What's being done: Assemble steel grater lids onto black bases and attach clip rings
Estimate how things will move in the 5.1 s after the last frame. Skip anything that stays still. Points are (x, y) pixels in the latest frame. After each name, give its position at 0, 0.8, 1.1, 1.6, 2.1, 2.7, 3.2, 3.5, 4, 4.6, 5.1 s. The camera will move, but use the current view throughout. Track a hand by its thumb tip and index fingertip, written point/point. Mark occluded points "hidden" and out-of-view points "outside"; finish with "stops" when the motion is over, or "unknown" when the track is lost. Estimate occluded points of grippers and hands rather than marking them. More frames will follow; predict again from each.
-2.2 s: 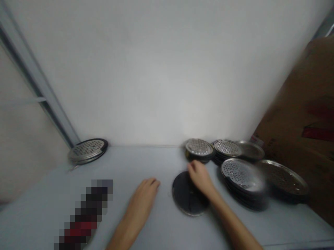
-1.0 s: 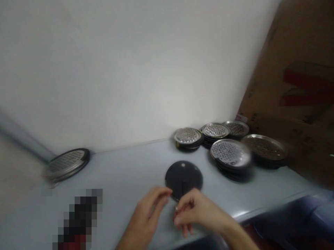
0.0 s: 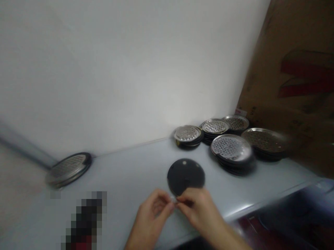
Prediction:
left hand: (175, 203)/(171, 205) (173, 200)/(166, 207) (172, 200)/(163, 209) (175, 199)/(174, 204) (173, 197)/(173, 204) (173, 196)/(173, 203) (174, 197)/(173, 204) (174, 196)/(174, 203) (175, 198)/(174, 206) (176, 202)/(173, 211) (177, 203)/(178, 202)
right hand: (176, 203)/(174, 206) (180, 204)/(174, 209) (178, 206)/(174, 218) (173, 206)/(173, 225) (173, 208)/(169, 225) (173, 209)/(168, 222) (177, 212)/(168, 219) (178, 208)/(172, 216) (176, 207)/(172, 217) (176, 210)/(173, 219) (181, 204)/(177, 215)

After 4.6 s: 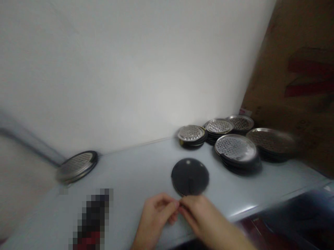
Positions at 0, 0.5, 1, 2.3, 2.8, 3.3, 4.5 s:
small metal clip ring: (180, 202) (181, 199) (181, 198) (190, 194) (191, 191) (193, 191) hidden
left hand: (181, 200)/(178, 209) (182, 201)/(183, 201) (181, 200)/(178, 197) (187, 193)/(194, 194) (184, 192)/(190, 198) (186, 192)/(192, 199) (196, 199)/(198, 182)
right hand: (181, 208)/(178, 217) (185, 202)/(181, 212) (187, 204)/(183, 213) (186, 201)/(181, 185) (197, 193)/(191, 197) (199, 192)/(194, 199) (204, 195)/(194, 195)

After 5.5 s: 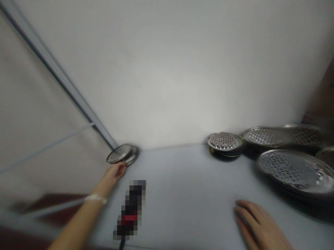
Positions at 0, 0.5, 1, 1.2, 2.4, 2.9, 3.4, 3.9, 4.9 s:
perforated steel lid: (224, 142) (224, 142) (224, 142) (224, 142) (226, 140) (222, 142) (194, 200) (162, 183) (162, 183)
small perforated steel disc: (224, 140) (224, 140) (224, 140) (224, 140) (225, 138) (218, 140) (193, 191) (174, 189) (174, 189)
gold metal plate: hidden hidden hidden hidden hidden hidden (210, 196) (216, 202) (200, 221)
black round plastic base: hidden hidden hidden hidden hidden (222, 154) (219, 203) (223, 210) (234, 194)
left hand: (120, 157)/(119, 158) (113, 154)/(111, 155) (124, 154)/(117, 152) (135, 157)/(124, 152) (215, 134)/(215, 134) (211, 141)/(211, 139) (179, 197)/(177, 186) (164, 201)/(158, 185) (184, 225)/(183, 209)
right hand: (240, 224)/(234, 211) (240, 224)/(234, 212) (240, 223)/(234, 211) (239, 220)/(232, 211) (236, 144)/(243, 132) (231, 159)/(239, 146) (220, 218)/(219, 210) (237, 214)/(232, 209) (234, 218)/(226, 204)

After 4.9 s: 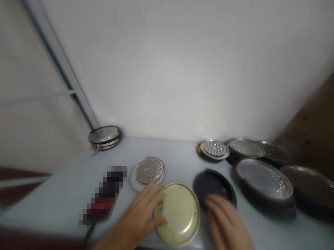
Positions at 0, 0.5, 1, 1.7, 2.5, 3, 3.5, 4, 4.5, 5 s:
small perforated steel disc: (149, 170) (152, 171) (154, 171) (151, 168) (178, 214) (174, 208) (177, 207) (176, 209) stops
gold metal plate: (177, 214) (176, 208) (176, 207) (176, 207) (178, 205) (177, 205) (177, 206) (176, 209) stops
left hand: (162, 216)/(162, 201) (154, 180)/(156, 169) (152, 182)/(156, 169) (151, 176)/(151, 159) (178, 249)/(183, 196) (178, 246)/(181, 196) (172, 224)/(181, 195) (173, 232)/(180, 194) (174, 234)/(180, 197) (171, 232)/(183, 196)
right hand: (211, 213)/(206, 200) (191, 234)/(186, 214) (193, 234)/(189, 222) (192, 233)/(188, 221) (204, 222)/(197, 208) (202, 221)/(196, 209) (200, 222)/(194, 210) (199, 224)/(192, 211) (198, 224)/(190, 217) (196, 224)/(188, 218)

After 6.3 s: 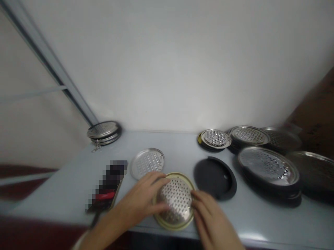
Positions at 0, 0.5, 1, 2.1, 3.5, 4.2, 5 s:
perforated steel lid: (148, 164) (148, 164) (151, 164) (167, 173) (173, 196) (175, 197) (179, 199)
black round plastic base: (215, 178) (215, 178) (215, 178) (215, 178) (215, 178) (214, 179) (208, 181)
left hand: (168, 208)/(174, 181) (161, 186)/(164, 173) (150, 177)/(154, 177) (150, 169)/(152, 175) (167, 228)/(163, 184) (168, 226)/(165, 188) (173, 232)/(168, 189)

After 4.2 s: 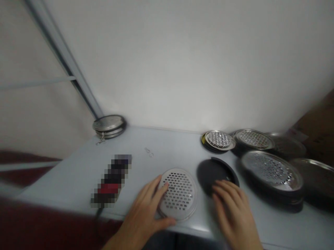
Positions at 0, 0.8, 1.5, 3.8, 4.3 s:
perforated steel lid: (177, 194) (182, 196) (188, 191) hidden hidden
black round plastic base: (218, 178) (212, 180) (203, 188) (195, 176) (194, 174)
small metal clip ring: (149, 153) (149, 153) (149, 153) (156, 192) hidden
left hand: (170, 221)/(167, 184) (174, 228)/(171, 186) (180, 216)/(178, 178) (155, 219)/(159, 198) unknown
right hand: (214, 199)/(210, 189) (221, 191)/(212, 175) (211, 191)/(210, 181) (190, 156)/(187, 158) (187, 192)/(183, 187)

